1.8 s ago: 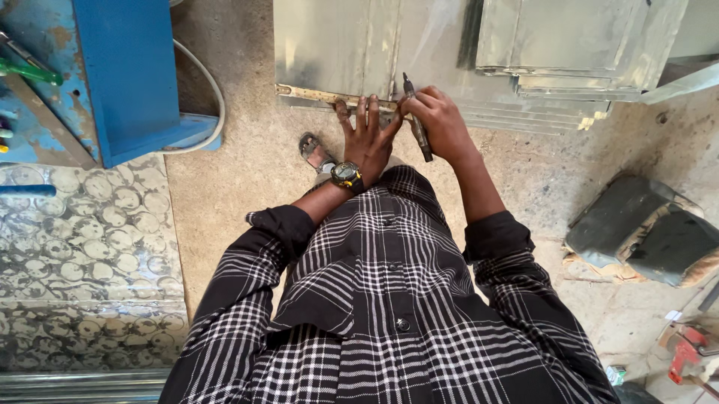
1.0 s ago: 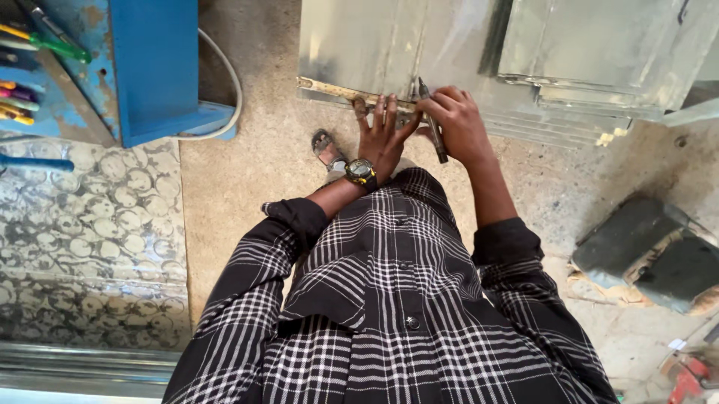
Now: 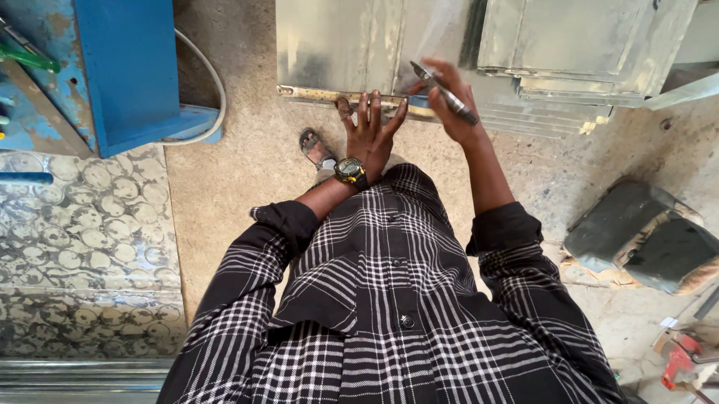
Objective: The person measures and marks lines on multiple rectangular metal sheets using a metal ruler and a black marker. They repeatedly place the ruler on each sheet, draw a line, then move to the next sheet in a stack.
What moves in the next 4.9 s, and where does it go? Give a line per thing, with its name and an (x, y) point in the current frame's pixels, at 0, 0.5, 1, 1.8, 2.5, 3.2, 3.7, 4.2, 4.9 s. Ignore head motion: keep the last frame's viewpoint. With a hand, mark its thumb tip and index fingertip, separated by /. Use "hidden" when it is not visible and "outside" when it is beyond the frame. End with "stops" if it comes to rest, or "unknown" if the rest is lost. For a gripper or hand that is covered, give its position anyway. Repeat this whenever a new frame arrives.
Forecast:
black marker: (445, 93) (435, 75) (433, 79) (432, 82) (430, 83) (434, 91) (419, 112) (419, 96) (404, 5)
tape measure with yellow blade: (357, 100) (358, 96) (357, 96) (356, 95) (356, 95) (357, 95) (356, 93) (365, 79) outside
left hand: (379, 127)/(404, 97) (385, 127)/(406, 97) (387, 128)/(406, 98) (384, 126)/(405, 97) (383, 124)/(406, 96) (383, 124)/(407, 94) (387, 124)/(405, 100) (327, 73)/(321, 72) outside
right hand: (427, 86)/(422, 65) (406, 87)/(411, 81) (403, 90)/(409, 84) (403, 85)/(410, 78) (403, 92)/(407, 84) (419, 75)/(417, 57) (421, 111)/(410, 102) (418, 87)/(408, 83) (414, 5)/outside

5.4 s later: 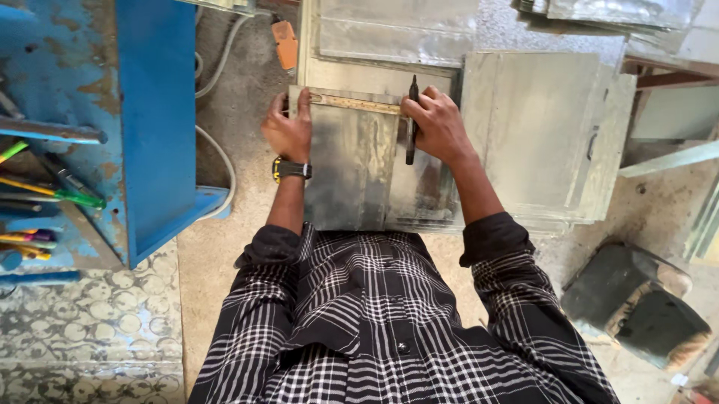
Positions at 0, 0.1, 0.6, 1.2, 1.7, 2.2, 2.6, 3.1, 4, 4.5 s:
black marker: (411, 120) (410, 121) (417, 121) (433, 118) (427, 112) (467, 151) (446, 182) (429, 168) (443, 145) (446, 145)
tape measure with yellow blade: (359, 104) (360, 104) (359, 106) (370, 104) (366, 98) (420, 105) (435, 149) (420, 156) (425, 148) (432, 143)
rectangular metal sheet: (347, 159) (347, 159) (347, 159) (349, 157) (340, 150) (219, 82) outside outside stops
rectangular metal sheet: (395, 20) (395, 20) (395, 20) (395, 20) (395, 20) (395, 20) (395, 20) (395, 20) outside (350, 33)
left hand: (305, 89)/(289, 94) (307, 90)/(292, 96) (299, 91)/(291, 98) (304, 87)/(294, 96) (277, 95)/(276, 103) (141, 69)/(142, 74) outside outside outside (286, 37)/(289, 25)
right hand: (420, 120)/(407, 109) (415, 121)/(405, 110) (425, 123)/(412, 111) (442, 121)/(428, 108) (438, 119)/(422, 97) (452, 143)/(467, 138) (435, 171)/(452, 169) (417, 164)/(431, 161) (424, 143)/(435, 150) (429, 145)/(445, 146)

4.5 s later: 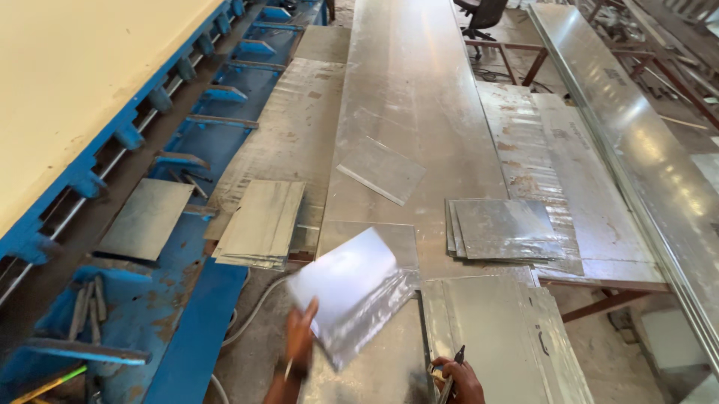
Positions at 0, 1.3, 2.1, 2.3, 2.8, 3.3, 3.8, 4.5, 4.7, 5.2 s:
black marker: (452, 376) outside (369, 366) (363, 361) (381, 334) (380, 333) (383, 335) (384, 336) (390, 325) (375, 330)
tape measure with yellow blade: (438, 376) (405, 393) (362, 354) (358, 349) (337, 323) (332, 319) (339, 324) stops
rectangular metal sheet: (351, 296) (334, 376) (318, 367) stops
left hand: (313, 308)/(316, 302) (301, 351)/(284, 348) (356, 343)/(353, 347) (354, 343)/(351, 353) (294, 313)/(286, 320) (296, 312)/(283, 314) (306, 319)/(299, 318) (382, 352)/(371, 324) (385, 356)/(373, 326) (386, 357)/(371, 324)
right hand: (438, 380)/(449, 376) (403, 401)/(411, 393) (358, 365)/(365, 355) (353, 360)/(358, 351) (376, 331)/(368, 322) (386, 328)/(370, 323) (389, 334)/(373, 326) (384, 339)/(375, 327) (390, 325)/(378, 312) (374, 331)/(367, 320)

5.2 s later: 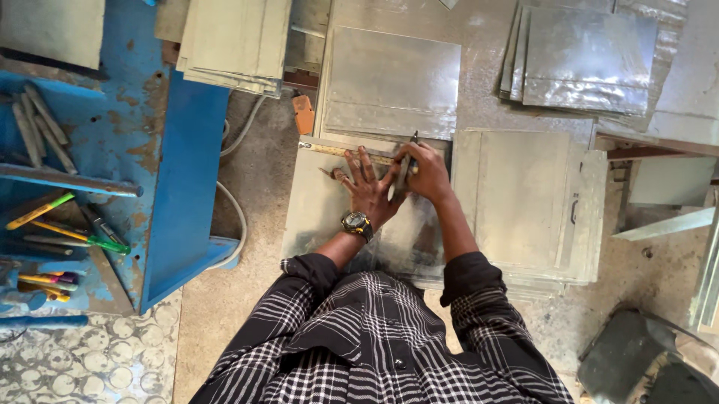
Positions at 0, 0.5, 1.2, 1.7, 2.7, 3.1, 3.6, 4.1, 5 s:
black marker: (406, 166) (417, 180) (414, 177) (411, 179) (417, 169) (432, 170) (443, 161) (442, 153) (431, 153)
left hand: (408, 192)/(399, 157) (403, 195)/(393, 159) (405, 196)/(392, 160) (405, 197)/(397, 161) (410, 200)/(402, 162) (416, 210)/(413, 166) stops
right hand: (402, 166)/(399, 154) (424, 177)/(411, 166) (417, 177)/(410, 163) (417, 179)/(405, 165) (399, 171)/(405, 161) (415, 161)/(422, 159) (418, 157)/(419, 150) (416, 158)/(418, 154) (410, 161)/(414, 156)

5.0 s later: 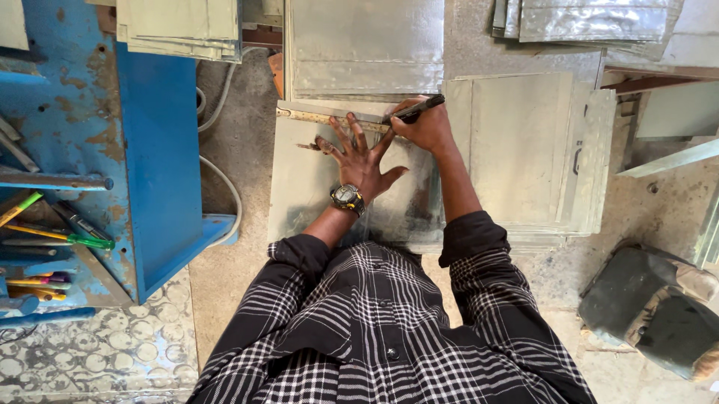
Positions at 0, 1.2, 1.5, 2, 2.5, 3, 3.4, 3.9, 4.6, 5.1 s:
black marker: (416, 109) (420, 123) (412, 135) (406, 151) (390, 228) (379, 226) (374, 224) (383, 196) stops
tape measure with yellow blade: (342, 121) (342, 119) (343, 119) (339, 129) (324, 214) (317, 209) (312, 214) (315, 203) (315, 198) (321, 197)
left hand: (404, 172)/(394, 124) (405, 169)/(394, 121) (404, 169)/(393, 122) (399, 179)/(390, 132) (389, 251)/(370, 209) (379, 247)/(363, 207) (379, 247)/(360, 207) (381, 245)/(364, 204) (383, 241)/(364, 201) (386, 240)/(368, 197)
right hand: (393, 120)/(397, 113) (404, 110)/(400, 91) (410, 142)/(398, 123) (409, 151)/(397, 141) (391, 230)/(380, 220) (377, 227)/(371, 220) (368, 228)/(361, 218) (362, 200)/(365, 190) (357, 202)/(361, 195) (373, 191)/(372, 182)

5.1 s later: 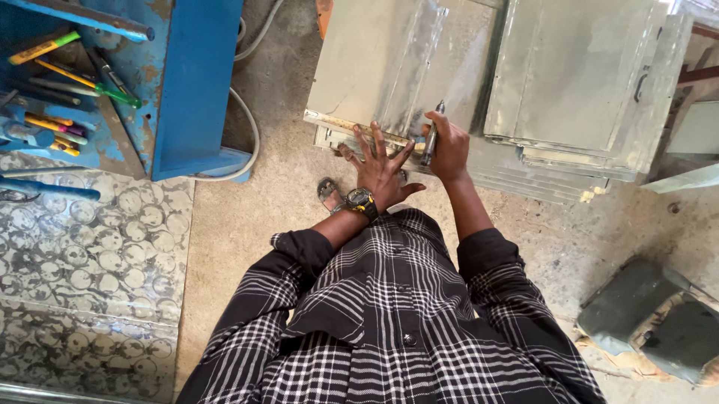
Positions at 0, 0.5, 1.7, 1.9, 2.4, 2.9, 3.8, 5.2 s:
black marker: (433, 134) (440, 125) (440, 125) (439, 124) (441, 125) (441, 147) (438, 150) (476, 136)
tape measure with yellow blade: (365, 131) (363, 132) (366, 128) (366, 129) (366, 129) (369, 127) (371, 127) (466, 119)
rectangular metal sheet: (376, 61) (376, 61) (376, 61) (376, 61) (376, 61) (376, 61) (376, 61) outside
left hand: (423, 191)/(413, 140) (421, 195)/(415, 139) (420, 193)/(420, 137) (420, 193)/(419, 137) (420, 193)/(419, 138) (420, 192)/(418, 137) (418, 176)/(410, 131) outside
right hand: (426, 125)/(427, 113) (415, 133)/(419, 124) (416, 132)/(422, 127) (416, 133)/(421, 128) (417, 132)/(422, 125) (425, 148)/(427, 134) (426, 148)/(428, 133) (456, 116)/(478, 115)

